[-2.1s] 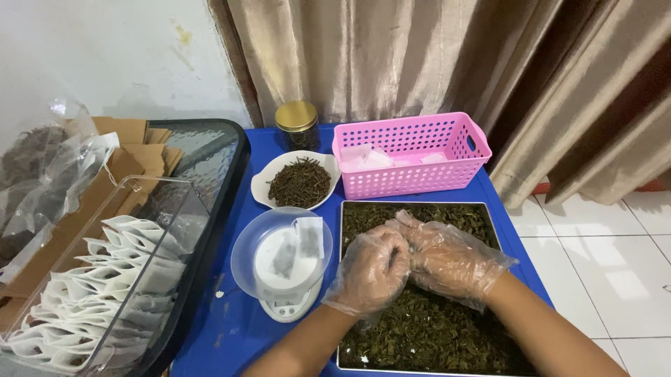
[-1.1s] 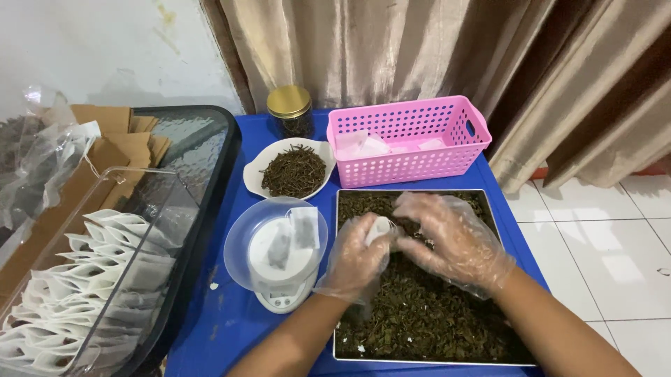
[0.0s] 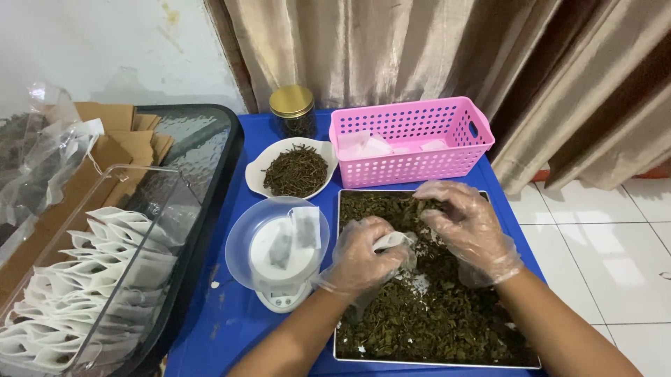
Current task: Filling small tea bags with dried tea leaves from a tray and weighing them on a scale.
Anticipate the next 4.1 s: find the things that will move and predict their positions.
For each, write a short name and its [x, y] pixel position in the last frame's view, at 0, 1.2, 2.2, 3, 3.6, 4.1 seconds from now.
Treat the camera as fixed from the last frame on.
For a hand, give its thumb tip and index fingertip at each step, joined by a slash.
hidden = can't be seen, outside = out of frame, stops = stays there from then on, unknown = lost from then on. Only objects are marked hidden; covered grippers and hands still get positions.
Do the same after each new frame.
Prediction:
left hand: [406, 248]/[397, 246] [417, 242]/[395, 238] [407, 247]/[384, 234] [412, 247]/[387, 231] [401, 244]/[392, 238] [407, 249]/[389, 238]
right hand: [414, 215]/[414, 198] [418, 230]/[417, 219] [407, 234]/[409, 226] [400, 250]/[395, 238] [412, 232]/[398, 227] [406, 240]/[400, 234]

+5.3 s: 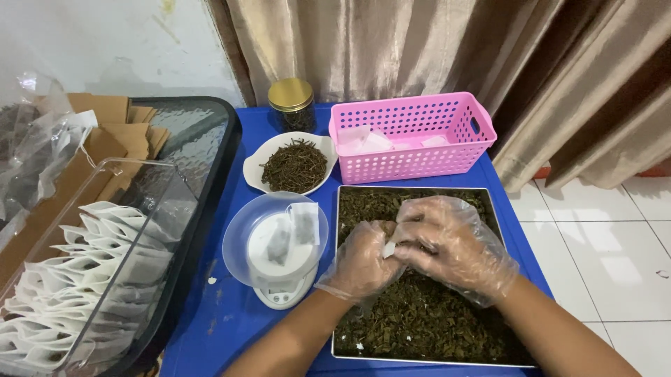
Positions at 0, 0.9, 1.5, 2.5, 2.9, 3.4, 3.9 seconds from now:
small white tea bag: [389, 248] [392, 244] [394, 245] [389, 243] [393, 242] [385, 233] [376, 223]
left hand: [415, 248]/[403, 239] [409, 249]/[397, 239] [410, 248]/[406, 245] [416, 248]/[409, 238] [414, 249]/[412, 237] [400, 237]/[393, 244] [401, 225]/[386, 227]
right hand: [394, 249]/[401, 236] [407, 231]/[403, 224] [407, 231]/[406, 225] [405, 240]/[395, 240] [413, 239]/[403, 233] [404, 229]/[410, 224] [418, 324]/[388, 296]

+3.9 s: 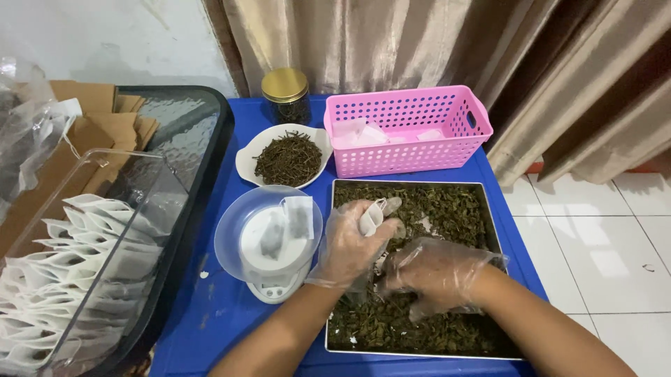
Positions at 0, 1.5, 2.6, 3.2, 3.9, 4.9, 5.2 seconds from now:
small white tea bag: [371, 218] [387, 236] [374, 220] [386, 234] [386, 233] [392, 238] [389, 233]
left hand: [397, 220]/[382, 222] [405, 239]/[390, 231] [390, 227]/[384, 218] [402, 237]/[395, 228] [403, 236]/[393, 225] [417, 238]/[401, 242] [410, 245]/[397, 238]
right hand: [412, 319]/[383, 292] [410, 228]/[405, 220] [405, 271]/[398, 256] [400, 236]/[403, 223] [405, 225]/[402, 211] [413, 231]/[395, 220] [414, 221]/[406, 213]

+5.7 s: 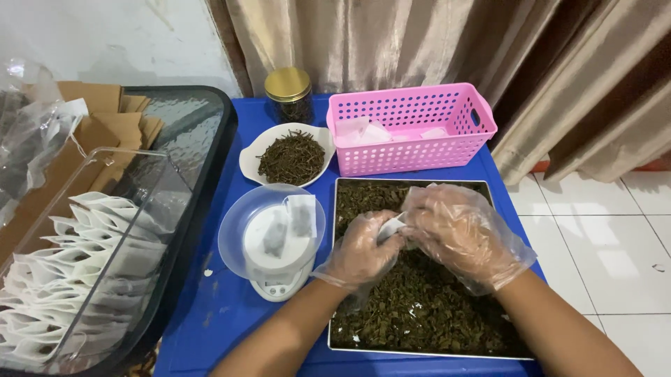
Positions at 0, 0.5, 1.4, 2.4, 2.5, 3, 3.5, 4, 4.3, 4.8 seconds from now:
small white tea bag: [390, 227] [370, 214] [385, 230] [388, 238] [389, 238] [385, 241] [382, 267] [380, 268] [384, 270] [391, 218]
left hand: [404, 240]/[406, 229] [397, 227]/[396, 209] [400, 236]/[394, 225] [406, 242]/[401, 230] [406, 242]/[401, 230] [404, 247]/[409, 231] [396, 231]/[401, 224] [395, 218]/[402, 225] [391, 213]/[400, 222] [407, 237]/[407, 226]
right hand: [401, 224]/[404, 229] [404, 285]/[394, 266] [415, 230]/[410, 215] [411, 226]/[395, 222] [417, 223]/[398, 219] [398, 248]/[383, 234] [388, 252]/[392, 233] [391, 275]/[379, 256] [393, 261]/[392, 256] [395, 224]/[394, 210]

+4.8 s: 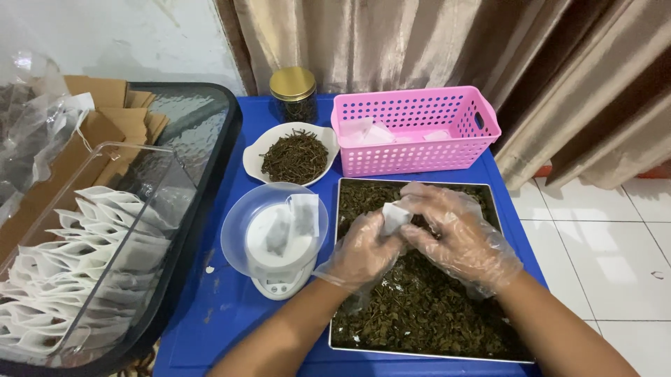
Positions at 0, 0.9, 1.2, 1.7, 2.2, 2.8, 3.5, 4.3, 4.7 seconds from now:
small white tea bag: [394, 219] [379, 225] [291, 234] [268, 249] [268, 249] [268, 249] [268, 249] [268, 249] [256, 240]
left hand: [411, 238]/[412, 226] [402, 295]/[397, 296] [410, 280]/[411, 272] [398, 297]/[400, 292] [393, 270]/[396, 270] [411, 272]/[399, 285] [417, 271]/[415, 273] [389, 242]/[396, 254] [393, 236]/[390, 249]
right hand: [400, 224]/[400, 210] [378, 222]/[369, 218] [302, 226]/[294, 219] [396, 251]/[400, 244] [408, 258]/[416, 252] [410, 260]/[416, 259] [414, 265]/[423, 261] [318, 268]/[241, 277] [247, 229]/[256, 235]

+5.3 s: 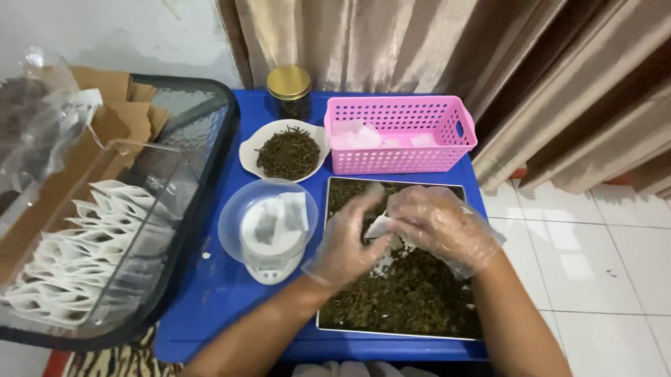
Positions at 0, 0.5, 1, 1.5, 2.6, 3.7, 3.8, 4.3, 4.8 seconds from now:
small white tea bag: [379, 227] [382, 217] [382, 222] [384, 216] [377, 218] [370, 219] [374, 220] [283, 211] [277, 242]
left hand: [391, 235]/[381, 196] [391, 226]/[396, 218] [385, 232]/[381, 236] [383, 223]/[389, 215] [383, 223]/[382, 214] [380, 221]/[378, 215] [381, 221]/[381, 222] [302, 210]/[280, 189] [386, 279]/[386, 280]
right hand: [385, 223]/[388, 225] [393, 213]/[400, 217] [385, 217]/[387, 213] [402, 196]/[400, 196] [384, 212]/[381, 206] [392, 208]/[378, 208] [400, 209]/[383, 207] [387, 217]/[378, 207] [386, 248]/[386, 239]

